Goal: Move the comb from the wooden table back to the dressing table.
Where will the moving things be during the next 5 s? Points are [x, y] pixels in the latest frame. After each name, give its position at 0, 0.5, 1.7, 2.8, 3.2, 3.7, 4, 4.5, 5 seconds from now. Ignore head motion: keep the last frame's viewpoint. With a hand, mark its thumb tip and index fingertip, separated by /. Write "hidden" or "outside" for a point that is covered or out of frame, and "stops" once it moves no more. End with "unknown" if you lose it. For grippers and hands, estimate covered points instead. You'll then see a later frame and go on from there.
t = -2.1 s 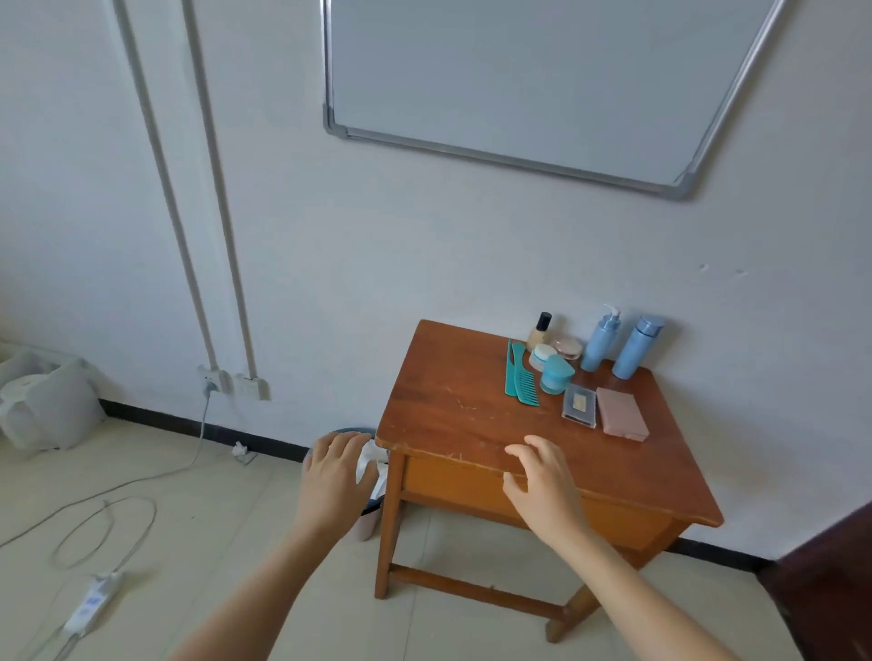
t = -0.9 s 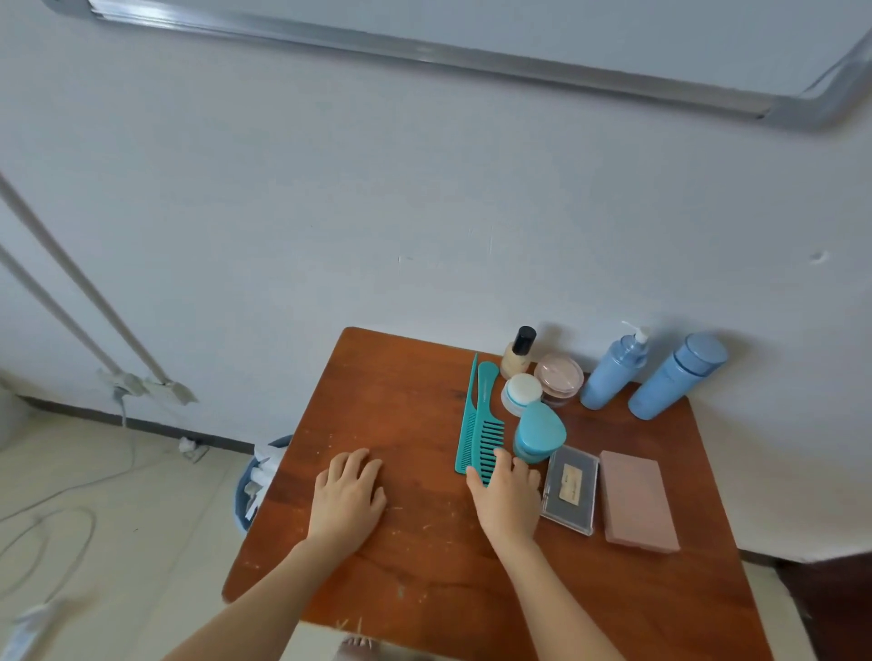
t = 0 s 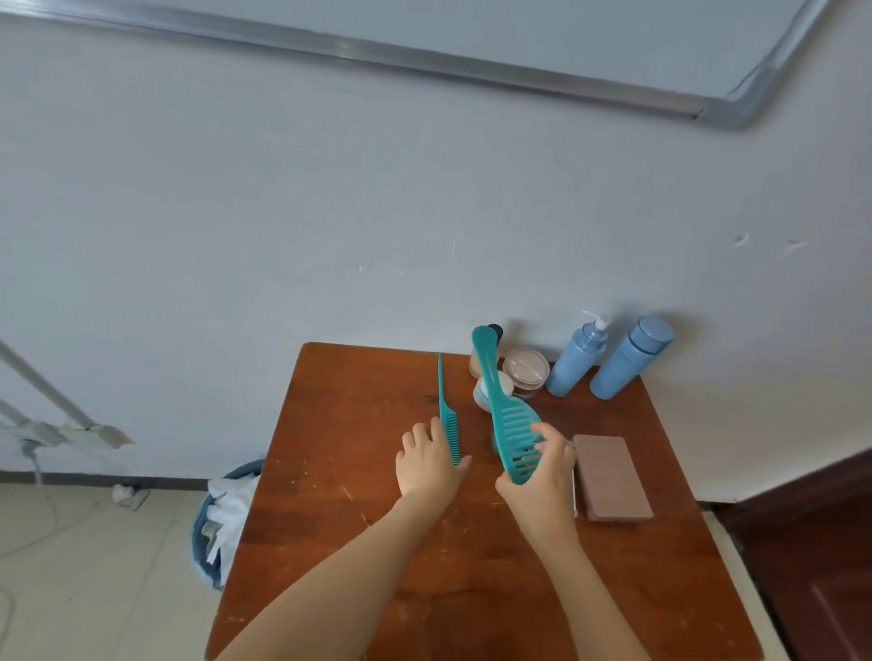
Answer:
teal wide-tooth comb: [504, 406] [510, 418] [439, 449] hidden hidden hidden hidden hidden hidden
teal tail comb: [446, 410] [445, 417] [331, 411] hidden hidden hidden hidden hidden hidden
left hand: [468, 452]/[432, 414] [454, 456]/[427, 441] [318, 455]/[310, 443] unknown
right hand: [504, 475]/[528, 424] [508, 482]/[529, 438] [420, 516]/[450, 470] unknown

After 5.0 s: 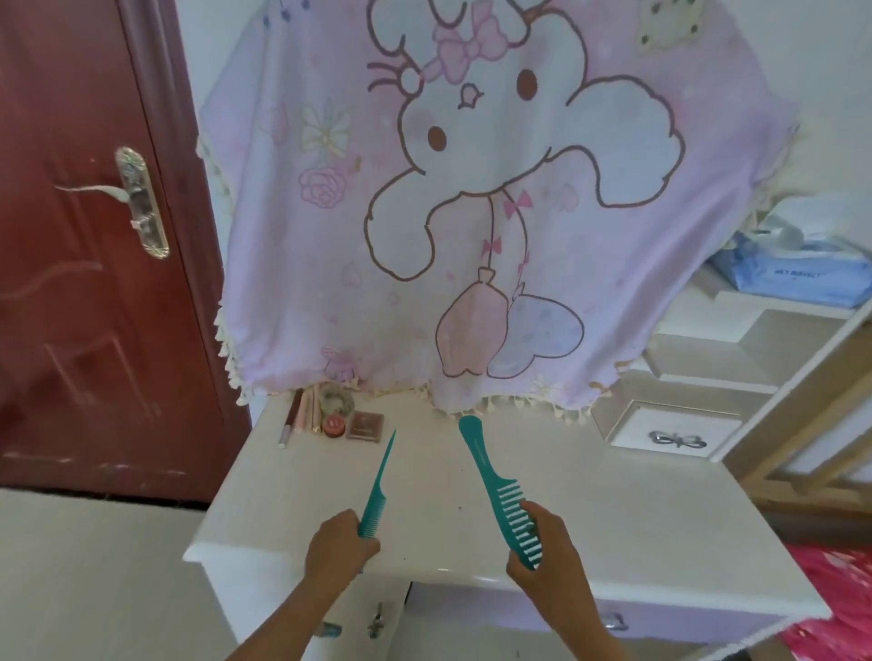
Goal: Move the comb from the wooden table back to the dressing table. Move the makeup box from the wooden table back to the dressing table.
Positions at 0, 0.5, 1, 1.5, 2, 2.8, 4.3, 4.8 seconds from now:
teal wide-tooth comb: [500, 491] [488, 450] [476, 433] [426, 437] [403, 419] [403, 421] hidden hidden
teal tail comb: [376, 497] [395, 443] [388, 429] [386, 436] [386, 436] [386, 436] hidden hidden
left hand: [375, 539]/[361, 536] [397, 476]/[382, 470] [396, 453]/[379, 453] [326, 489]/[300, 478] [319, 485]/[311, 522] [309, 483]/[287, 462] unknown
right hand: [507, 561]/[517, 507] [498, 501]/[504, 461] [487, 476]/[490, 439] [429, 472]/[438, 441] [396, 454]/[412, 434] [401, 429]/[398, 405] unknown

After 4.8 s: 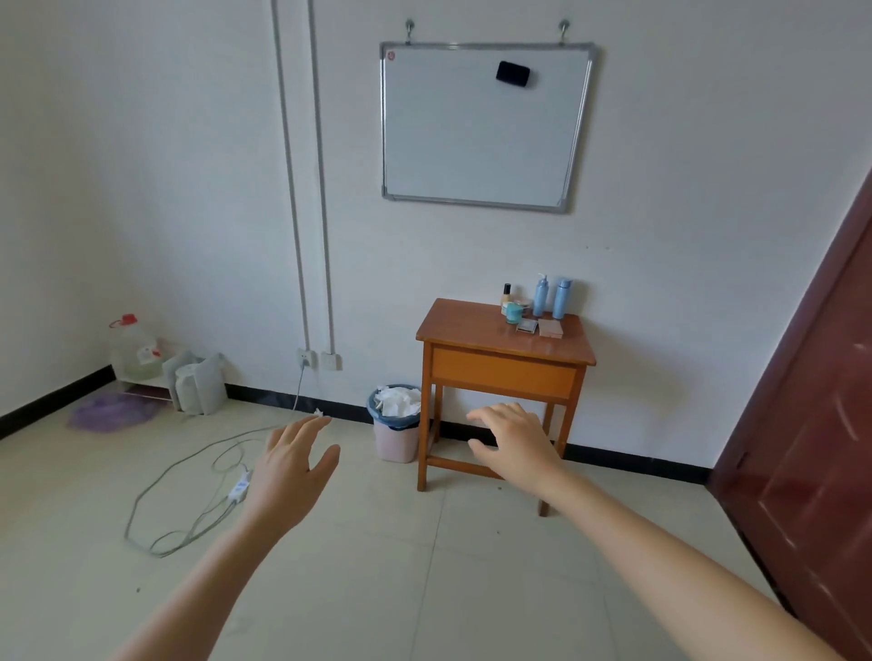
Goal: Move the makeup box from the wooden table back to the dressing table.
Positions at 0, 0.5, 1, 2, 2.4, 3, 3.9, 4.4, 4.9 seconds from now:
clear case with black insert: [527, 326] [527, 326] [527, 326] [527, 326] [527, 326] [527, 326] [527, 325] [534, 318] [538, 291]
pink makeup box: [550, 327] [550, 327] [550, 327] [550, 327] [550, 327] [550, 327] [561, 323] [567, 319] [574, 296]
left hand: [332, 440]/[325, 410] [287, 368]/[282, 355] [325, 311]/[326, 304] [445, 314]/[446, 314] [484, 311]/[486, 312] [497, 324]/[496, 322] [538, 329]/[520, 321] [537, 324]/[527, 309] [540, 296]/[534, 283]
right hand: [468, 433]/[463, 411] [375, 358]/[374, 347] [387, 324]/[391, 314] [492, 323]/[498, 322] [515, 317]/[522, 318] [538, 325]/[553, 321] [550, 328]/[563, 318] [557, 325]/[570, 315] [565, 303]/[578, 292]

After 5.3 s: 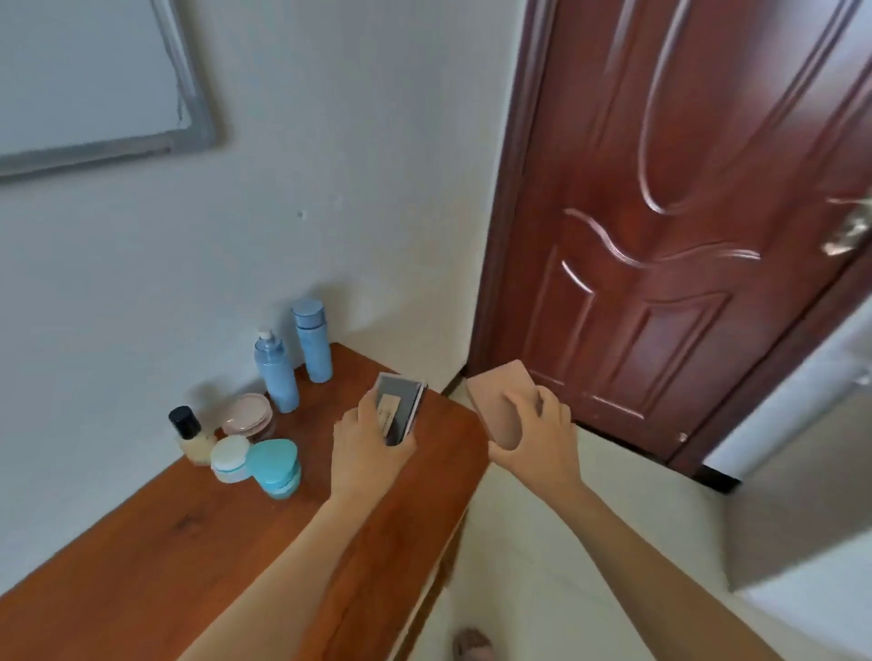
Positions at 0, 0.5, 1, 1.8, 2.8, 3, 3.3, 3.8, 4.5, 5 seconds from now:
clear case with black insert: [395, 408] outside outside outside outside outside outside outside outside outside
pink makeup box: [503, 402] outside hidden outside outside outside outside outside outside outside
left hand: [409, 430]/[376, 384] outside/[765, 642] outside outside outside outside outside outside outside outside
right hand: [485, 438]/[506, 386] outside unknown

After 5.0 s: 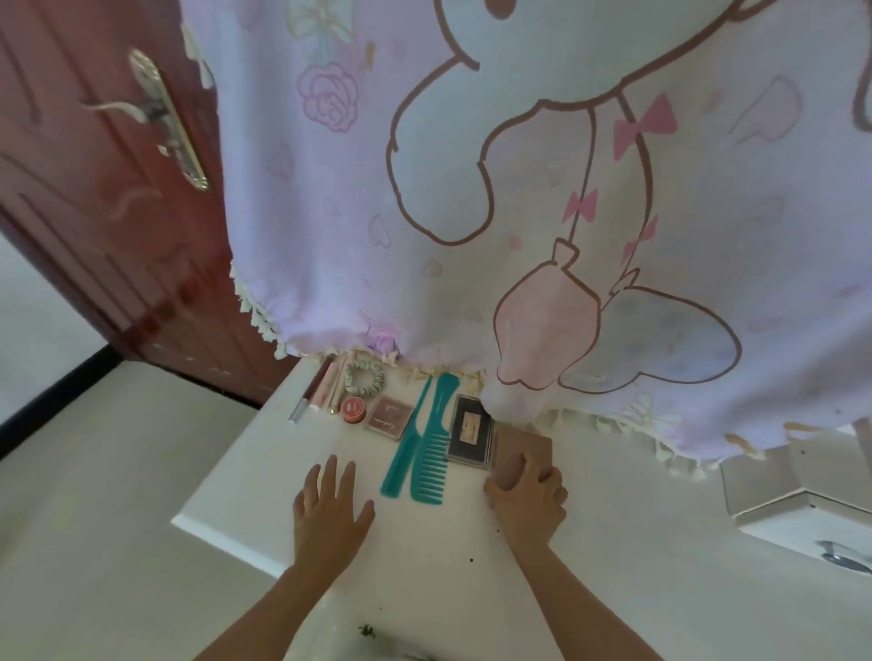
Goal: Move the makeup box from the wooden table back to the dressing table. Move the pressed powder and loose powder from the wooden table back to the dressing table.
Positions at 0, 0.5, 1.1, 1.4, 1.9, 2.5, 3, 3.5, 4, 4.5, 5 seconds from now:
left hand: [372, 494]/[349, 455] [358, 515]/[337, 471] [180, 618]/[124, 589] outside unknown
right hand: [489, 480]/[529, 455] [487, 460]/[524, 438] [314, 517]/[311, 472] [136, 614]/[128, 559] unknown

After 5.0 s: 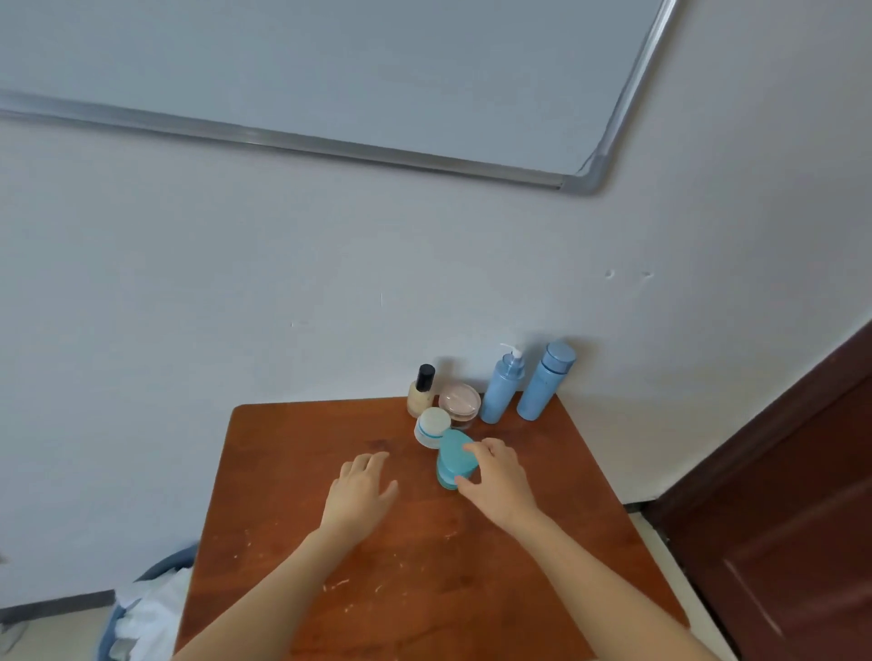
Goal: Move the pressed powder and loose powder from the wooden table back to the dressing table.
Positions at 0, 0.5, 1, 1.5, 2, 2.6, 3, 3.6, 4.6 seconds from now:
teal powder jar: [456, 459] [451, 456] [498, 458] [516, 465] [528, 473] [500, 485] outside hidden hidden
small white-lidded powder jar: [433, 427] [433, 427] [433, 427] [441, 432] [445, 460] [404, 491] [448, 630] hidden hidden
left hand: [394, 474]/[384, 444] [403, 493]/[397, 464] [441, 441]/[431, 408] [449, 439]/[433, 408] [458, 471]/[439, 434] [422, 505]/[399, 452] outside/[470, 579] unknown
right hand: [456, 473]/[464, 438] [434, 470]/[451, 428] [480, 471]/[498, 430] [496, 478]/[515, 437] [510, 487]/[528, 445] [482, 506]/[496, 455] outside unknown

